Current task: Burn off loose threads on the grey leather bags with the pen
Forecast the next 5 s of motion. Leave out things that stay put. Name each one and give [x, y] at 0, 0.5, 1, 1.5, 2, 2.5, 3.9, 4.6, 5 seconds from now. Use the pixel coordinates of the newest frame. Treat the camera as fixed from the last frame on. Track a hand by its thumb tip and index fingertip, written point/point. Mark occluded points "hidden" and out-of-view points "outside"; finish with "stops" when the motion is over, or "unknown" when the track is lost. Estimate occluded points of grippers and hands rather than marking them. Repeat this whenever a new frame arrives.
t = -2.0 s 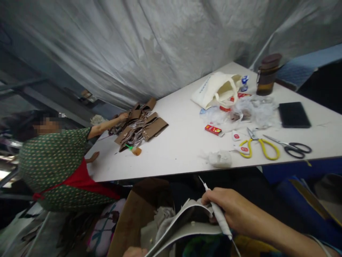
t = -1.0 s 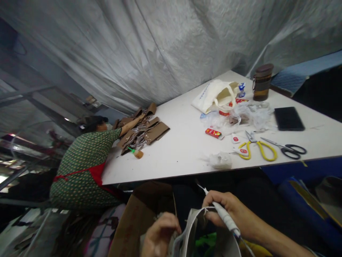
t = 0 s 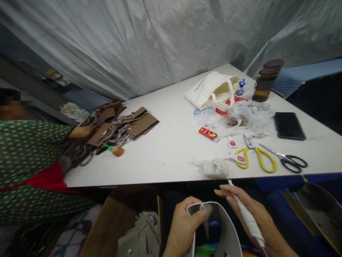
white thread-burning pen: [248, 219] [247, 185] [233, 181] [245, 172] [238, 171] [235, 169] [227, 181] [227, 175] [230, 197]
grey leather bag: [215, 230] [210, 210] [216, 207] [222, 209] [227, 216] [230, 219] [216, 211] stops
left hand: [209, 212]/[206, 212] [201, 187]/[198, 192] [208, 187]/[205, 191] [213, 190]/[211, 192] [217, 195]/[216, 197] [219, 200]/[219, 202] [201, 185]/[200, 188] stops
right hand: [227, 200]/[219, 190] [226, 176]/[224, 173] [217, 174]/[215, 173] [224, 170]/[221, 175] [223, 172]/[223, 186] [221, 173]/[225, 190] [213, 174]/[212, 173] [213, 176]/[212, 185] [207, 192]/[207, 196]

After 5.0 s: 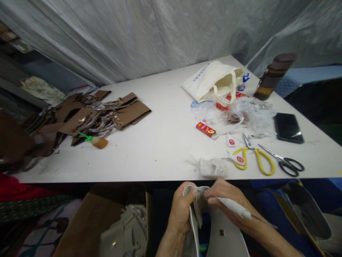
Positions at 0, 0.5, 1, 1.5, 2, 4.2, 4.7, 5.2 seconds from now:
white thread-burning pen: [234, 207] [239, 226] [214, 230] [213, 238] [220, 243] [208, 223] [214, 232] outside
grey leather bag: [215, 223] [218, 235] outside outside outside outside outside outside
left hand: [198, 189]/[195, 191] [200, 198]/[197, 201] [195, 211]/[194, 213] [198, 225]/[193, 228] [209, 244]/[202, 232] unknown
right hand: [209, 200]/[206, 203] [219, 205]/[206, 196] [193, 223]/[200, 222] [192, 236]/[198, 230] [198, 235]/[205, 238] [197, 212]/[203, 217] [197, 223]/[203, 231] [217, 255]/[223, 250]

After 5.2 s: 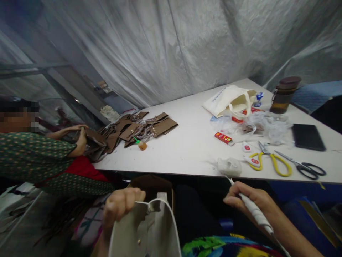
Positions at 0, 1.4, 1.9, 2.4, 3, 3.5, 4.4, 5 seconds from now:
white thread-burning pen: [255, 211] [230, 204] [236, 197] [255, 176] [243, 175] [250, 168] [247, 174] [259, 173]
grey leather bag: [145, 230] [213, 222] [213, 207] [200, 196] [223, 203] [224, 204] [228, 207] [220, 202]
left hand: [108, 210]/[117, 222] [216, 211]/[218, 190] [210, 188]/[209, 185] [203, 177]/[201, 181] [225, 190]/[222, 190] [226, 191]/[225, 191] [228, 193]/[227, 194] [219, 186]/[217, 188]
right hand: [224, 198]/[230, 203] [214, 196]/[216, 196] [223, 184]/[216, 179] [236, 168]/[235, 170] [229, 167]/[228, 168] [236, 168]/[234, 179] [233, 173]/[236, 188] [239, 166]/[236, 170]

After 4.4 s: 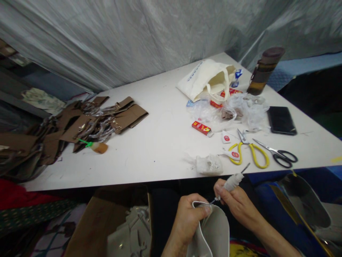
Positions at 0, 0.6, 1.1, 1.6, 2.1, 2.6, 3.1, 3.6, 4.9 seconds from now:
white thread-burning pen: [231, 183] [247, 183] [227, 182] [227, 182] [222, 185] [233, 235] [243, 238] [228, 226] [225, 225]
grey leather bag: [211, 231] [201, 226] [195, 228] [196, 231] [198, 233] [199, 234] [199, 242] [199, 249] outside
left hand: [211, 211]/[209, 210] [199, 203]/[197, 202] [190, 203]/[187, 201] [192, 205]/[190, 202] [194, 205]/[192, 204] [196, 205]/[192, 204] [195, 209]/[192, 208] [195, 218]/[193, 218] [202, 233]/[193, 213]
right hand: [216, 185]/[220, 202] [222, 174]/[219, 178] [209, 172]/[209, 174] [210, 183]/[209, 195] [206, 188]/[206, 200] [203, 223]/[207, 226] [213, 214]/[202, 200] [204, 210]/[198, 209] [201, 213]/[203, 217]

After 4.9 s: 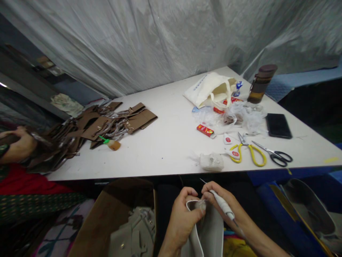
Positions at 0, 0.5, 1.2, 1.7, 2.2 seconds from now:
white thread-burning pen: [223, 205] [223, 216] outside hidden hidden
grey leather bag: [204, 230] [209, 243] outside outside outside
left hand: [203, 212]/[196, 197] [208, 222]/[202, 204] [196, 205]/[206, 203] [197, 199]/[197, 194] unknown
right hand: [203, 195]/[205, 200] [203, 212]/[207, 210] [307, 247]/[321, 242] unknown

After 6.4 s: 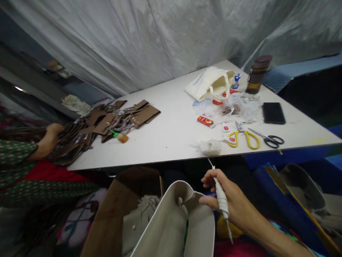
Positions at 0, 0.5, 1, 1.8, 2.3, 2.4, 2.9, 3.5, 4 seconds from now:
white thread-burning pen: [221, 198] [215, 208] [226, 203] [222, 195] [219, 185] [220, 184] [243, 154] [223, 150] [229, 152]
grey leather bag: hidden [195, 225] [204, 224] [197, 209] [201, 199] [201, 197] [208, 181] [205, 179] [205, 186]
right hand: [201, 198]/[206, 183] [198, 208]/[201, 200] [201, 198]/[207, 203] [201, 185]/[207, 193] [202, 175]/[204, 184] [206, 174]/[203, 179] [223, 149]/[222, 150] [210, 147]/[209, 148] [213, 148]/[211, 149]

